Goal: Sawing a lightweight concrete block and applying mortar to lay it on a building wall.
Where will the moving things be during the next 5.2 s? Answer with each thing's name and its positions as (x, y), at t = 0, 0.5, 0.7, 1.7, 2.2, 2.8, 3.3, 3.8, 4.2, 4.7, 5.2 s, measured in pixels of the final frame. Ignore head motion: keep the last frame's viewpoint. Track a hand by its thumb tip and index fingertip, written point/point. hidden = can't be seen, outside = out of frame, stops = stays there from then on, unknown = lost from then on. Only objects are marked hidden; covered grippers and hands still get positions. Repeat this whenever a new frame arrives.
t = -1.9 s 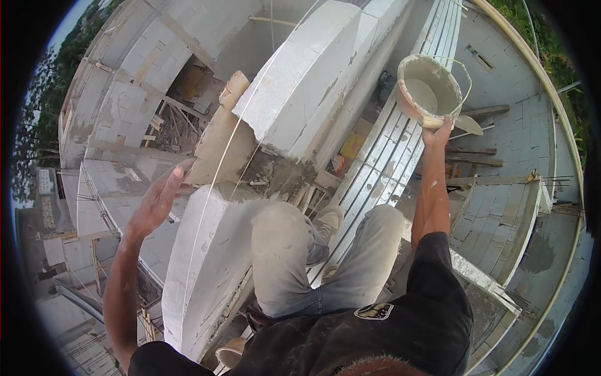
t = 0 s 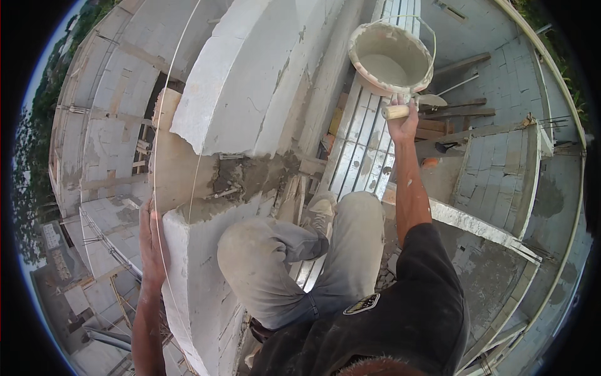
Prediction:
wooden-handled masonry trowel: (417, 103) (420, 86) (417, 130) (397, 152) (403, 163) (294, 176) (297, 194) (398, 150) (286, 188) (329, 172) (411, 138)
mortar bucket with yellow handle: (390, 59) (386, 61) (384, 93) (390, 143) stops
right hand: (411, 102)/(405, 95) (411, 82)/(409, 81) (409, 134)/(405, 131) (404, 156)/(406, 152) (417, 175)/(423, 167) (338, 178)/(336, 152) (322, 206)/(330, 193) (413, 163)/(421, 149) (312, 180)/(311, 161) (352, 171)/(352, 153) (419, 141)/(418, 137)

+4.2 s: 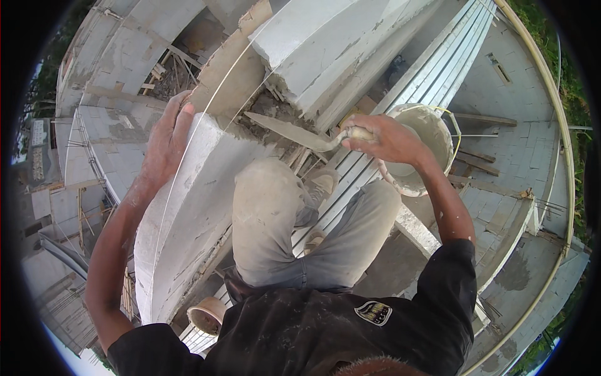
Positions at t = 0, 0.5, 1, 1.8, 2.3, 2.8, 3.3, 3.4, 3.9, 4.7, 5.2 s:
wooden-handled masonry trowel: (317, 143) (357, 147) (429, 155) (411, 170) (415, 164) (411, 172) (365, 39) outside (243, 5) (440, 158) (414, 165)
right hand: (346, 145)/(349, 129) (379, 155)/(382, 140) (435, 160)/(435, 156) (423, 183)/(428, 172) (419, 170)/(420, 168) (423, 191)/(430, 184) (434, 82)/(439, 53) (400, 27)/outside outside (445, 166)/(448, 163) (424, 176)/(430, 169)

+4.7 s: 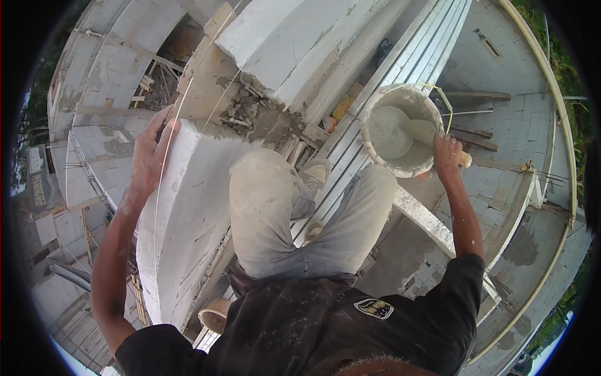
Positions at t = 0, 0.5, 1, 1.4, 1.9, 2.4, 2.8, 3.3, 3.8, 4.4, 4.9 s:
wooden-handled masonry trowel: (430, 136) (405, 146) (417, 96) outside (207, 19) (450, 19) (427, 145) (439, 137) (451, 164) (462, 94) (436, 98)
left hand: (175, 122)/(176, 108) (174, 119)/(172, 106) (170, 118)/(177, 104) (171, 118)/(180, 106) (168, 118)/(177, 107) (166, 118)/(174, 108) (162, 121)/(169, 111) (165, 125)/(173, 115) (164, 121)/(171, 111) (165, 135)/(173, 123) (188, 152)/(186, 136)
right hand: (436, 144)/(439, 140) (416, 156)/(422, 149) (447, 126)/(450, 113) outside outside/(256, 3) (470, 71)/(479, 55) (431, 167)/(439, 163) (446, 162)/(454, 155) (430, 186)/(440, 179) (445, 112)/(449, 113) (425, 126)/(431, 122)

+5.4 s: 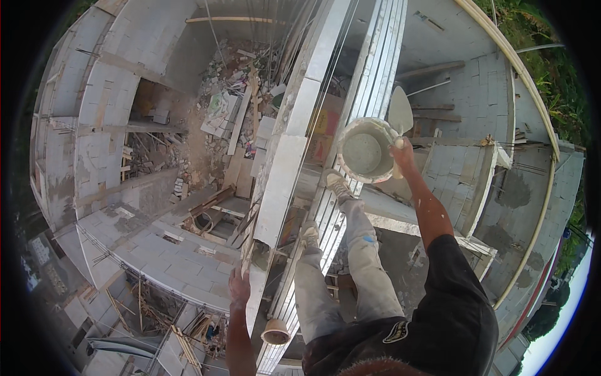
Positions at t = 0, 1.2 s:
wooden-handled masonry trowel: (401, 126) (382, 174)
left hand: (246, 271)/(239, 262) (351, 307)/(350, 299)
right hand: (388, 145)/(392, 141) (394, 190)/(393, 185)

